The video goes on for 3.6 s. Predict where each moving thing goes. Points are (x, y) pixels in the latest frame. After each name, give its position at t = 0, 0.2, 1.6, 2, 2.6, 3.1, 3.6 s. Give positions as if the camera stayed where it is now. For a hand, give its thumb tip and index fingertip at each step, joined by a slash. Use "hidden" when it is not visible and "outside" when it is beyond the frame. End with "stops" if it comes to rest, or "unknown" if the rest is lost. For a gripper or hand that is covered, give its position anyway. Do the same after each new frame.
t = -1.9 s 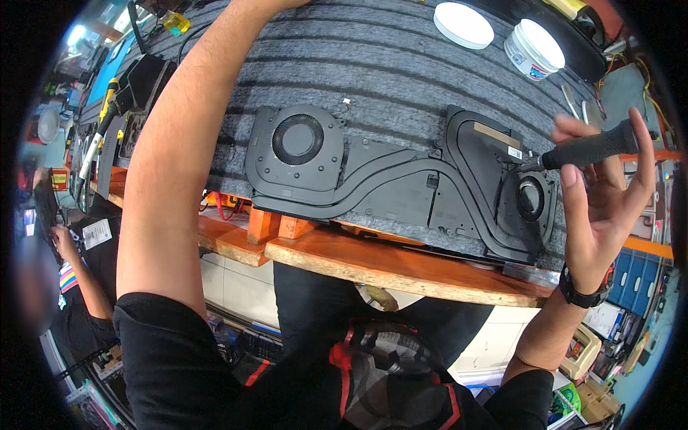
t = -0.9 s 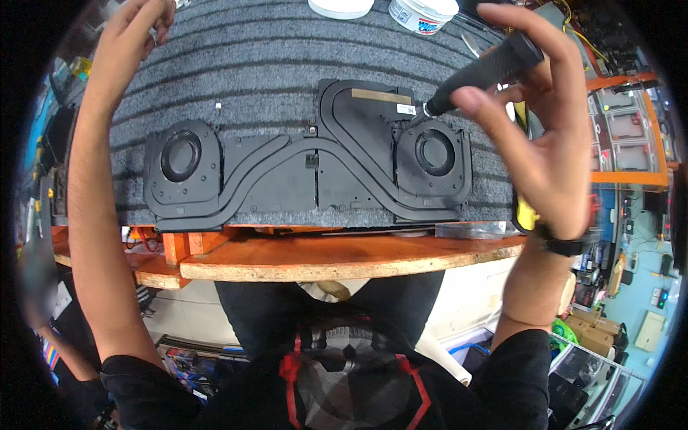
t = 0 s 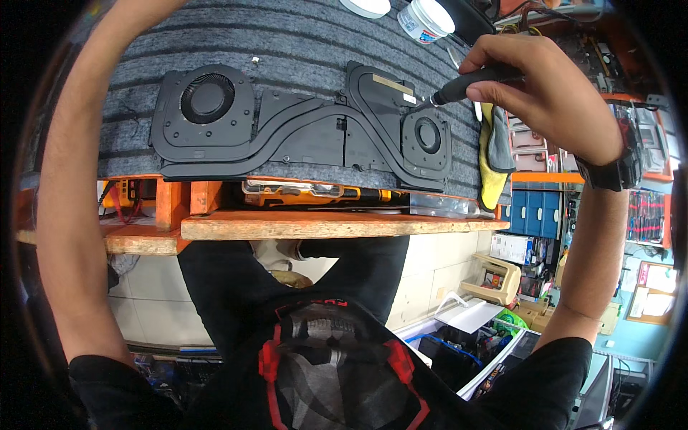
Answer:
black-handled precision screwdriver: (462, 87) (461, 83) (475, 8) (509, 140) (497, 158) (490, 159) (481, 153)
left hand: outside outside outside/(312, 2) outside outside outside outside
right hand: (475, 91)/(475, 68) (484, 87)/(478, 59) (518, 21)/(520, 4) (524, 153)/(523, 125) (508, 168)/(508, 144) (508, 171)/(506, 148) (500, 156)/(506, 125)

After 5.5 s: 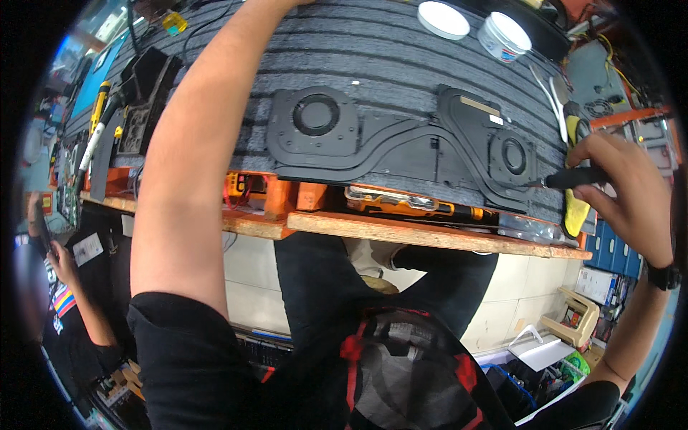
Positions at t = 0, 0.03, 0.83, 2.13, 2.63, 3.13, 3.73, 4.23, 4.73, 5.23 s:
black-handled precision screwdriver: (572, 177) (568, 177) (577, 99) (516, 84) (506, 84) (505, 83) (508, 79) (508, 78) (503, 86) (496, 83)
left hand: outside outside (371, 6)/(372, 1) (408, 89)/(410, 77) (396, 85)/(400, 68) (392, 84)/(397, 69) (394, 75)/(398, 60) (397, 76)/(399, 60) (396, 75)/(396, 61) (392, 83)/(394, 66)
right hand: (583, 191)/(586, 164) (581, 190)/(585, 165) (592, 128)/(593, 96) (535, 110)/(530, 70) (526, 111)/(522, 70) (526, 111)/(521, 65) (536, 104)/(533, 64) (539, 105)/(531, 66) (528, 116)/(524, 74) (517, 107)/(515, 69)

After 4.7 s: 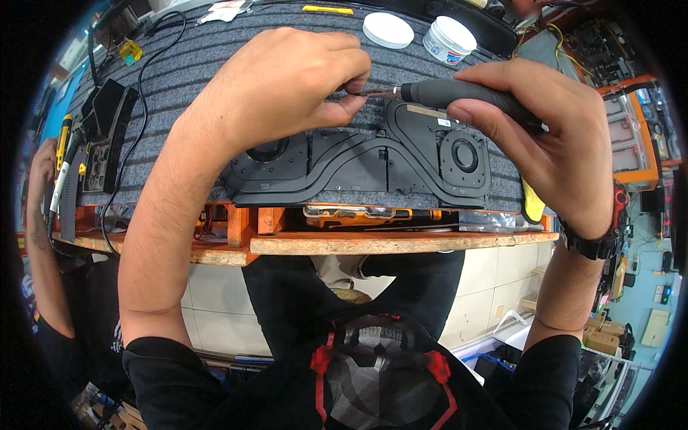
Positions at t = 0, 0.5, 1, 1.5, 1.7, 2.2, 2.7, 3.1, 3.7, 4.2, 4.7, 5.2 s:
black-handled precision screwdriver: (445, 94) (438, 92) (431, 93) (414, 73) (414, 70) (430, 63) (458, 57) (467, 59) (476, 63) (483, 43) (468, 39) (511, 136)
left hand: (342, 93)/(341, 80) (338, 101)/(339, 84) (340, 102)/(338, 83) (325, 87)/(326, 75) (323, 87)/(324, 75) (341, 109)/(345, 94) (354, 88)/(359, 72) (358, 85)/(364, 81) (361, 71)/(367, 77) (360, 40)/(368, 47) (336, 7)/(353, 36) (266, 2)/(279, 8)
right hand: (472, 119)/(466, 79) (460, 112)/(456, 76) (446, 113)/(437, 73) (416, 91)/(415, 53) (426, 80)/(433, 44) (437, 53)/(479, 9) (489, 53)/(510, 17) (503, 56)/(524, 22) (519, 79)/(547, 31) (482, 57)/(571, 26) (478, 42)/(535, 19) (501, 149)/(563, 96)

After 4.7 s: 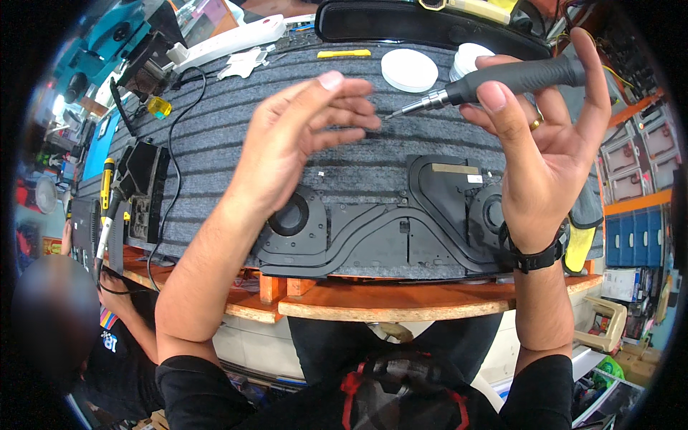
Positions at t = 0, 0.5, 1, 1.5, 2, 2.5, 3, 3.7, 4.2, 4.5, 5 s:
black-handled precision screwdriver: (486, 85) (544, 199) (533, 202) (528, 214) (522, 211) (527, 209) (525, 202) (525, 214) (524, 211) (521, 210) (521, 198)
left hand: (330, 71)/(365, 91) (270, 63)/(290, 62) (267, 65)/(288, 62) (269, 64)/(291, 61) (294, 52)/(310, 67) (295, 52)/(312, 66) (285, 47)/(303, 59) (264, 65)/(261, 58) (293, 53)/(293, 50) (288, 53)/(284, 53) (273, 51)/(261, 47)
right hand: (496, 92)/(561, 39) (534, 212)/(603, 145) (521, 214)/(595, 148) (511, 227)/(598, 149) (493, 237)/(592, 157) (494, 230)/(585, 140) (501, 223)/(581, 147) (516, 222)/(582, 166) (512, 218)/(578, 154) (514, 218)/(575, 150) (513, 218)/(543, 146)

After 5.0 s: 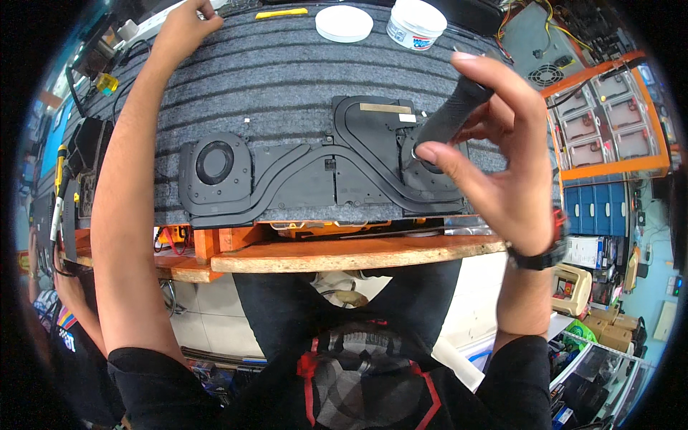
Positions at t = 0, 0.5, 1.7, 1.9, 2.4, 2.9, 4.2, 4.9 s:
black-handled precision screwdriver: (447, 118) (431, 146) (460, 93) (426, 16) (389, 37) (397, 33) (503, 104) (489, 111)
left hand: (214, 21)/(202, 18) (174, 33)/(177, 29) (175, 27)/(187, 22) (205, 28)/(217, 16) (245, 28)/(260, 32) (249, 24)/(266, 23) (180, 10)/(215, 2) (177, 11)/outside
right hand: (444, 146)/(463, 58) (449, 123)/(416, 76) (488, 111)/(487, 76) (460, 26)/(464, 7) (440, 58)/(434, 27) (442, 62)/(445, 24) (516, 117)/(508, 91) (505, 114)/(500, 92)

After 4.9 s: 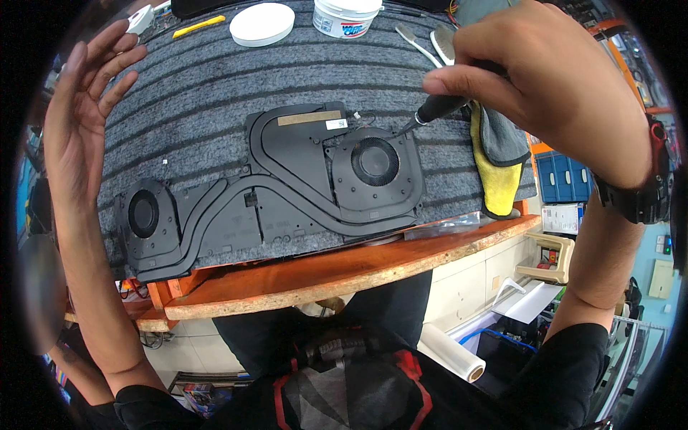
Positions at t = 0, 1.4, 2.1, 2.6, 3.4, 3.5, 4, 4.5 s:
black-handled precision screwdriver: (441, 105) (438, 99) (451, 94) (463, 91) (348, 26) (323, 29) (282, 27) (269, 28)
left hand: (79, 64)/(119, 33) (93, 52)/(123, 36) (159, 40)/(161, 34) (162, 41)/(160, 41) (133, 65)/(163, 59) (125, 75)/(157, 64) (120, 71)/(157, 57) (114, 75)/(150, 60)
right hand: (462, 107)/(454, 78) (450, 88)/(476, 64) (477, 107)/(471, 71) (490, 100)/(490, 67) (398, 69)/(401, 1) (375, 74)/outside (332, 72)/outside (318, 69)/outside

